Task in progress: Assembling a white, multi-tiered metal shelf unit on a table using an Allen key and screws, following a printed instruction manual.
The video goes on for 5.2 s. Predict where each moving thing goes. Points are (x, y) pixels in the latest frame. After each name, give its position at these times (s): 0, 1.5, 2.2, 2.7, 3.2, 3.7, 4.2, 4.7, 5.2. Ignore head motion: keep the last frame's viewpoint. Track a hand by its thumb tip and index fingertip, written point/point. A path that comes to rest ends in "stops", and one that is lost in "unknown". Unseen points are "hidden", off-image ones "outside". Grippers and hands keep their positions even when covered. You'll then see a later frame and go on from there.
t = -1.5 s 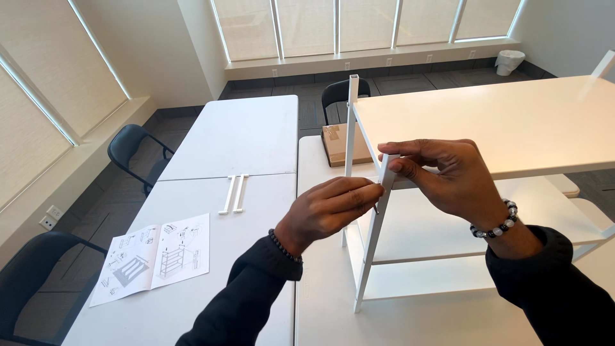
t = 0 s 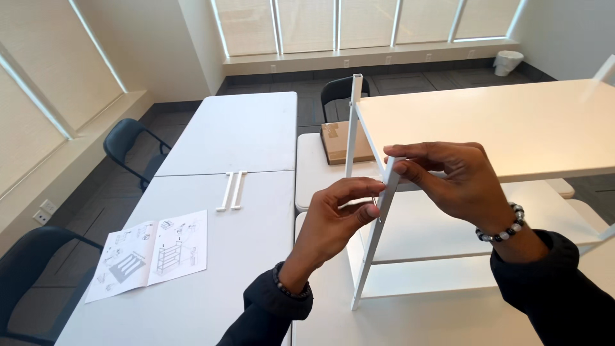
small metal Allen key: (374, 200) (341, 89) (335, 90) (340, 96) (345, 98) (344, 118) (342, 94) (341, 123) (338, 107)
left hand: (380, 207)/(383, 188) (344, 101)/(339, 94) (342, 99)/(336, 95) (347, 101)/(340, 97) (349, 106)/(344, 100) (350, 115)/(350, 119) (338, 94)/(341, 100) (345, 117)/(340, 107) (337, 110)/(327, 93)
right hand: (397, 170)/(391, 151) (352, 87)/(346, 78) stops

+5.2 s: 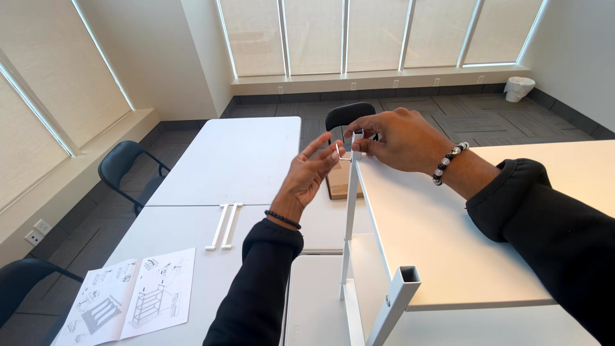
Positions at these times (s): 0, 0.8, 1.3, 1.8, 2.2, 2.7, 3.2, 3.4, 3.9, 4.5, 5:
small metal Allen key: (338, 153) (337, 168) (338, 164) (341, 147) (342, 140) (345, 142) (345, 147) (346, 149) (351, 151) (347, 151) (329, 146)
left hand: (337, 158)/(327, 136) (349, 181)/(337, 156) (341, 167)/(336, 155) (344, 142)/(337, 124) (353, 153)/(351, 132) (342, 150)/(353, 146) (346, 159)/(354, 148) (345, 156)/(352, 155) (343, 155)/(352, 160) (346, 160)/(356, 155) (338, 149)/(334, 136)
right hand: (357, 142)/(347, 125) (363, 142)/(350, 126) (356, 142)/(348, 125) (355, 142)/(347, 124) (362, 142)/(352, 127) (366, 140)/(358, 127) (364, 138)/(360, 125) (365, 138)/(361, 125) (367, 139)/(361, 125) (364, 138)/(360, 125) (355, 141)/(352, 126)

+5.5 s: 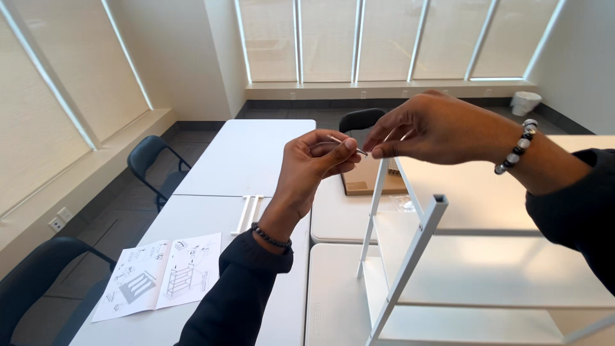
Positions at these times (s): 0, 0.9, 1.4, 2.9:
small metal Allen key: (346, 145) (263, 315) (245, 326) (237, 315)
left hand: (353, 143)/(351, 138) (262, 326)/(261, 325) (244, 333)/(244, 337) (240, 288)/(241, 263)
right hand: (376, 156)/(365, 147) (284, 312)/(280, 306) (259, 313)/(258, 314) (258, 230)/(264, 222)

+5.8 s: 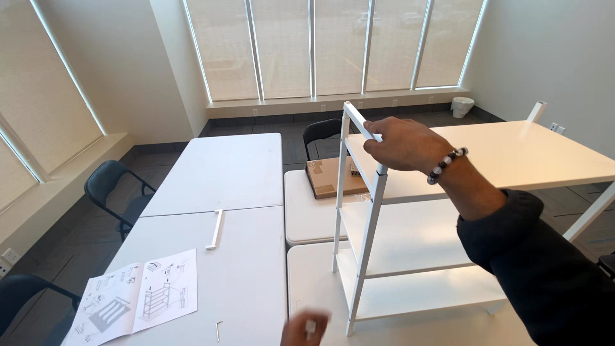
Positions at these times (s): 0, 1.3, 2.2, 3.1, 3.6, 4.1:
white metal handle bar: (217, 229) (217, 229) (217, 229) (220, 241) (239, 288) (436, 328)
left hand: (328, 299)/(331, 296) (386, 187)/(374, 131) (212, 277)/(211, 279) (218, 266)/(222, 263) (263, 331)/(260, 322) (347, 313)/(340, 294)
right hand: (370, 141)/(368, 125) (377, 153)/(377, 135) (238, 284)/(238, 286) (232, 267)/(231, 272) (262, 320)/(259, 315) outside

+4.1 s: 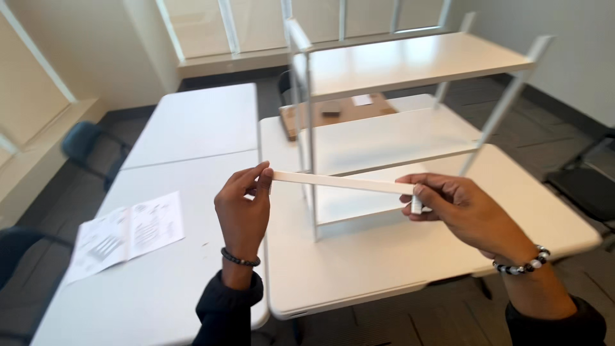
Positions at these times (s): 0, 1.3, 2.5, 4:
white metal handle bar: (341, 183) (498, 18) (495, 27) (533, 9)
left hand: (270, 171)/(267, 162) (456, 14)/(467, 7) (455, 20)/(464, 9) (524, 62)/(537, 39)
right hand: (418, 186)/(396, 182) (546, 28)/(540, 15) (537, 43)/(538, 30) (583, 68)/(589, 34)

